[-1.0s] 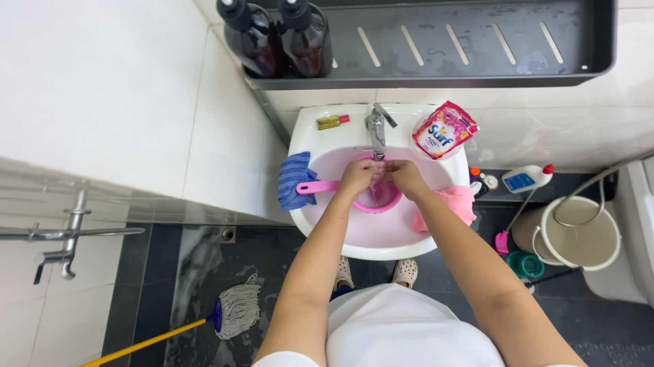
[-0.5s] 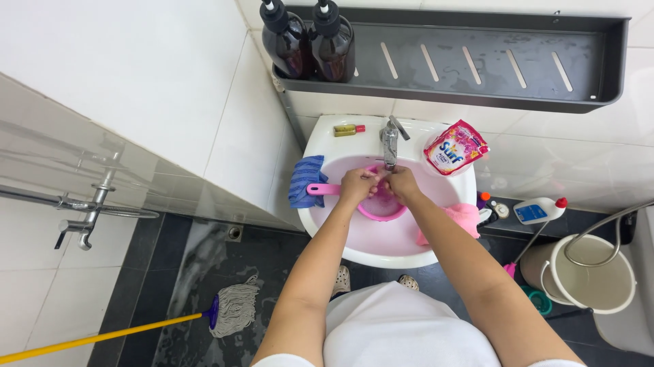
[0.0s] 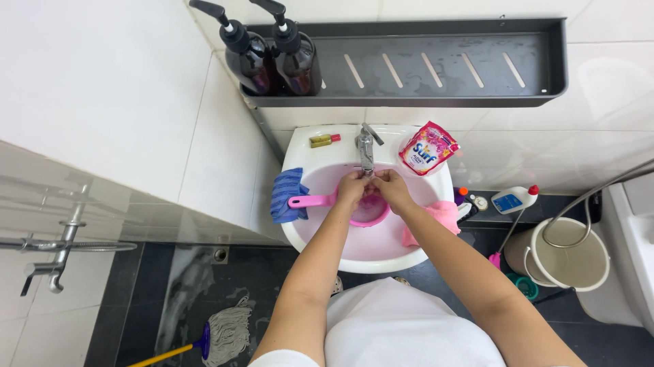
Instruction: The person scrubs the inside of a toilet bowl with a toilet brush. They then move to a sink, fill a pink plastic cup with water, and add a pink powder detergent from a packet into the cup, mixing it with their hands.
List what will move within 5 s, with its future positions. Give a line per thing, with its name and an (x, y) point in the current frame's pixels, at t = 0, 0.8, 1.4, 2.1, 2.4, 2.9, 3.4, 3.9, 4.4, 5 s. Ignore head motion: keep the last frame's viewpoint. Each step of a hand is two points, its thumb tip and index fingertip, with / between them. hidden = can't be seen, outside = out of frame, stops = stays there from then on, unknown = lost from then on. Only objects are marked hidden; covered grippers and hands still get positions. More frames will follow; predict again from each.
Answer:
left hand: (370, 176)/(372, 173) (359, 182)/(359, 190) (365, 200)/(365, 197) (366, 191)/(368, 194) (358, 175)/(361, 174) (363, 188)/(361, 187) (363, 183)/(366, 183) (352, 168)/(355, 167) (369, 175)/(371, 177) (368, 178)/(371, 178)
right hand: (373, 177)/(374, 175) (382, 178)/(376, 174) (382, 182)/(376, 178) (378, 177)/(371, 175) (369, 172)/(363, 170) (379, 176)/(373, 174) (372, 180)/(366, 178) (367, 171)/(364, 168) (369, 184)/(375, 185) (383, 151)/(390, 135)

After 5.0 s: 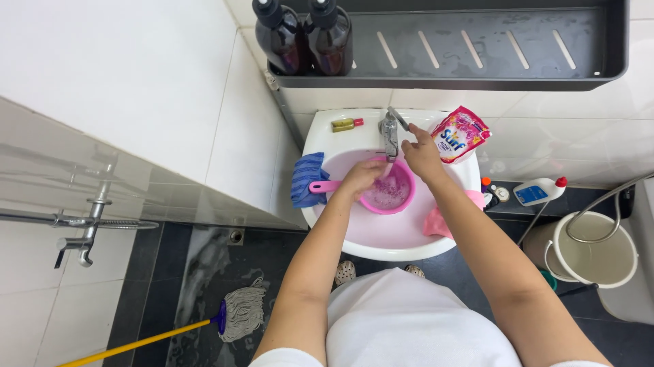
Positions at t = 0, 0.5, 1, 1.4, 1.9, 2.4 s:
pink plastic dipper cup: (383, 187) (383, 187) (383, 187) (366, 174) (362, 180) (375, 193)
chrome faucet lever: (400, 119) (397, 117) (375, 111) stops
left hand: (386, 169)/(389, 169) (383, 168)/(387, 161) (373, 168)/(375, 164) (358, 180)/(363, 162) (342, 179)/(340, 160) (356, 198)/(344, 185)
right hand: (404, 141)/(411, 125) (404, 138)/(406, 121) (398, 139)/(398, 133) (388, 190)/(400, 177) (388, 194)/(397, 181) (396, 204)/(395, 191)

